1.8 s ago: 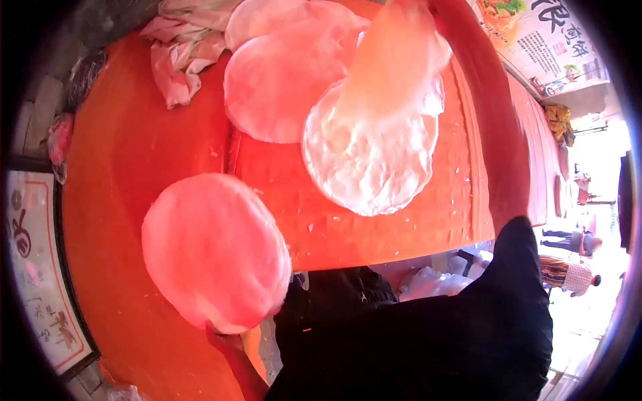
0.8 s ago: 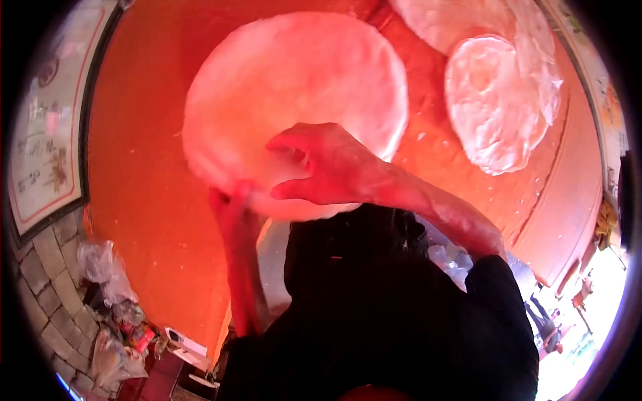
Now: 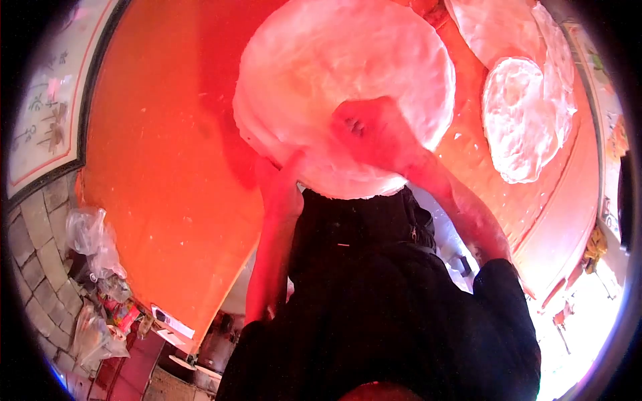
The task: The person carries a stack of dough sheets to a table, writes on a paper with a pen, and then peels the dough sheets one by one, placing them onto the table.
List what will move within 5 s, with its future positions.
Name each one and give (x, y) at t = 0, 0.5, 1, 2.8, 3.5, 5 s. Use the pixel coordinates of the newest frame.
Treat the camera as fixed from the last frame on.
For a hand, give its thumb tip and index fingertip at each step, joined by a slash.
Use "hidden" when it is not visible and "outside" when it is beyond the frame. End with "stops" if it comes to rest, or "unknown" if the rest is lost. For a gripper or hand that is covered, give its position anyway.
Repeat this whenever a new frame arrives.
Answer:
stack of round dough sheets: (343, 95) (341, 102) (339, 105) (320, 105) (324, 97) (321, 112)
left hand: (307, 148)/(295, 129) (299, 149)/(297, 137) (296, 148)/(292, 134) (247, 164)/(248, 151) (253, 167)/(240, 133) (260, 160)/(253, 139)
right hand: (337, 126)/(340, 124) (321, 140)/(327, 131) (314, 142)/(320, 130) unknown

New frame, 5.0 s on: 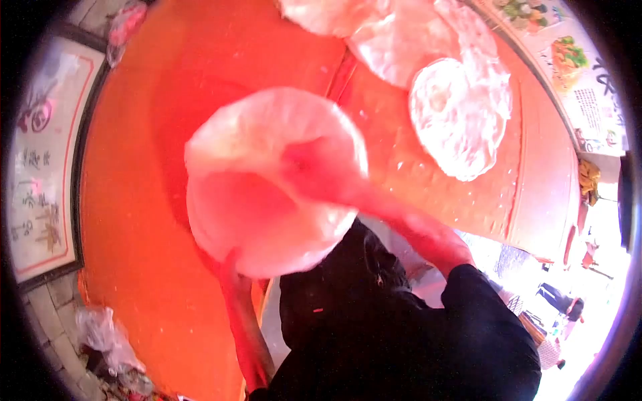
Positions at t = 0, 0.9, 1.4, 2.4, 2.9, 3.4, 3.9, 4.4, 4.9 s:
stack of round dough sheets: (273, 190) (273, 186) (276, 177) (264, 200) (258, 197) (247, 211) (254, 207) (245, 205) (260, 208)
thin round dough sheet: (279, 150) outside outside hidden hidden hidden hidden hidden hidden
thin round dough sheet: hidden hidden hidden (316, 110) (403, 95) stops
thin round dough sheet: hidden hidden hidden hidden hidden hidden (273, 181) (451, 148) (460, 156)
left hand: (235, 243)/(225, 227) (236, 255)/(233, 240) (229, 257)/(216, 236) (217, 246)/(202, 227) (217, 264)/(205, 244) (225, 259)/(211, 235) (213, 258)/(207, 240) (199, 267)/(197, 253) (211, 281)/(200, 251)
right hand: (287, 176)/(291, 172) outside (324, 113)/(315, 102) (361, 100)/(354, 88) (370, 134)/(367, 110) (237, 252)/(231, 245) (276, 179)/(275, 177) (497, 182)/(497, 183) (252, 275)/(245, 254)

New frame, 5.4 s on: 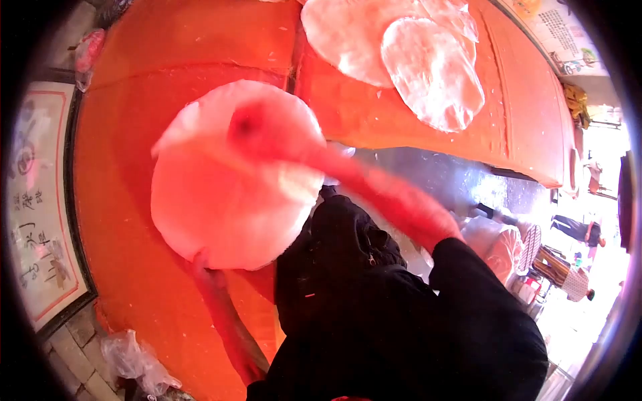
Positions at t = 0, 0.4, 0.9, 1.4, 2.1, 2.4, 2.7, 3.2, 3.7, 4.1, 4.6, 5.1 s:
stack of round dough sheets: (236, 182) (221, 196) (198, 212) (202, 211) (195, 211) (196, 212) (215, 194) (225, 195) (209, 195) (195, 206) (220, 195) (225, 195)
thin round dough sheet: (246, 135) (364, 70) (346, 75) stops
thin round dough sheet: hidden hidden hidden (211, 196) (210, 198) (210, 198) (213, 178) (249, 43) (302, 11) stops
thin round dough sheet: hidden hidden hidden hidden hidden hidden hidden hidden hidden (207, 189) (299, 38) outside
left hand: (200, 249)/(191, 232) (185, 267)/(179, 252) (195, 259)/(178, 238) (199, 257)/(176, 238) (196, 255)/(180, 237) (198, 254)/(185, 240) (200, 266)/(193, 253) (198, 263)/(196, 251) (191, 262)/(183, 242) (189, 251)/(172, 235) (199, 263)/(193, 248) (201, 268)/(198, 253)
right hand: (235, 142)/(232, 138) (441, 65)/(444, 66) (213, 267)/(201, 241) (223, 236)/(220, 230) (210, 262)/(200, 241) (210, 245)/(204, 229) (217, 243)/(224, 238) outside (229, 177)/(218, 169) (215, 224)/(216, 218) outside unknown

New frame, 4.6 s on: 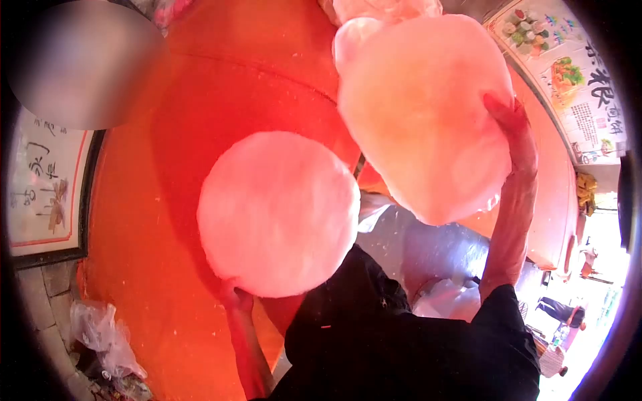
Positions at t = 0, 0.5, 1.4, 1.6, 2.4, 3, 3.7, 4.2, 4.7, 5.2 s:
stack of round dough sheets: (278, 214) (278, 214) (274, 219) (274, 220) (277, 214) (277, 213) (277, 202) (273, 220) (259, 234) (254, 238)
thin round dough sheet: (426, 115) outside hidden hidden hidden outside hidden hidden hidden hidden
thin round dough sheet: hidden hidden (272, 220) (273, 226) (414, 125) (398, 15) (370, 25) hidden hidden hidden
thin round dough sheet: hidden hidden hidden hidden hidden hidden hidden (276, 195) (281, 100) (363, 93)
left hand: (238, 271)/(230, 254) (234, 276)/(231, 260) (260, 256)/(236, 228) (260, 259)/(239, 234) (237, 270)/(231, 254) (239, 262)/(235, 249) (241, 268)/(232, 249) (238, 268)/(228, 248) (207, 290)/(209, 273) (232, 297)/(218, 266)
right hand: (489, 102)/(475, 89) outside (283, 261)/(279, 245) (287, 267)/(280, 252) (486, 129)/(481, 112) outside (275, 261)/(261, 231) (291, 213)/(299, 214) (411, 7)/(404, 7) (284, 273)/(270, 239)

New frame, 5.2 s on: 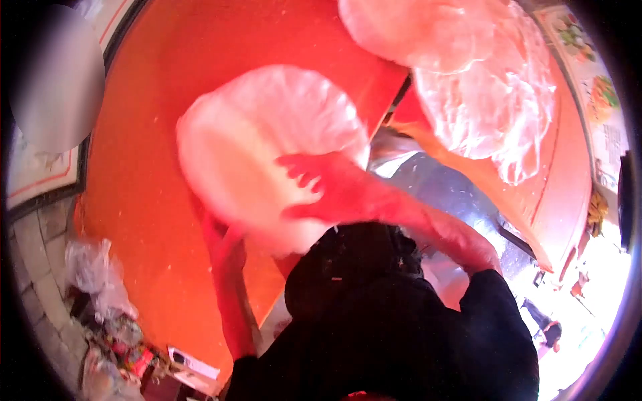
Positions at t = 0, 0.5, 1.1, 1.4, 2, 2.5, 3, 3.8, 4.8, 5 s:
stack of round dough sheets: (273, 155) (263, 166) (274, 153) (262, 182) (260, 171) (265, 168) (267, 179) (221, 200) (233, 197) (221, 206)
thin round dough sheet: hidden (273, 152) (279, 143) (338, 80) outside outside outside hidden hidden hidden
thin round dough sheet: hidden hidden hidden hidden hidden hidden (280, 158) (376, 99) hidden hidden
thin round dough sheet: hidden hidden hidden hidden hidden hidden hidden hidden (378, 15) (309, 49)
left hand: (236, 225)/(224, 188) (251, 214)/(225, 182) (239, 219)/(217, 200) (214, 233)/(207, 209) (219, 242)/(215, 217) (230, 237)/(217, 211) (214, 244)/(203, 219) (212, 263)/(201, 245) (206, 272)/(204, 255) (205, 271)/(195, 252)
right hand: (305, 200)/(293, 157) (280, 214)/(271, 194) (272, 215)/(268, 203) (364, 72)/(351, 69) outside (262, 231)/(255, 213) (246, 198)/(246, 194) (234, 261)/(220, 230) outside (228, 199)/(217, 157)

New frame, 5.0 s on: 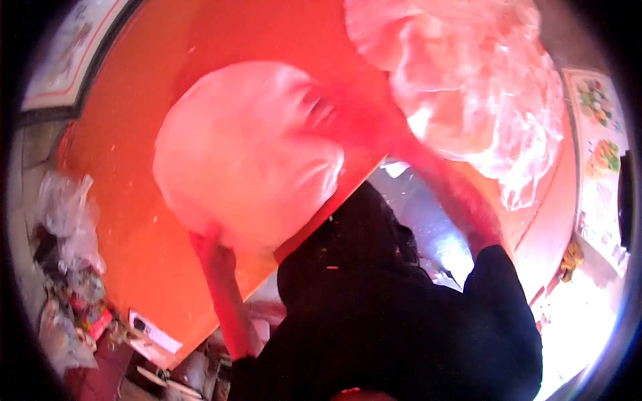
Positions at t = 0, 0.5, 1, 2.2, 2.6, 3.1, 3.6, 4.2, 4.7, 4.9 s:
stack of round dough sheets: (249, 156) (240, 158) (238, 158) hidden (242, 144) (234, 147) (248, 162) (237, 144) (224, 157) (231, 151)
thin round dough sheet: hidden (232, 157) (221, 157) hidden outside hidden hidden hidden hidden hidden
left hand: (213, 226)/(203, 203) (220, 212)/(207, 193) (214, 205)/(207, 192) unknown
right hand: (299, 138)/(298, 90) (251, 185)/(250, 176) (242, 206)/(236, 183) unknown

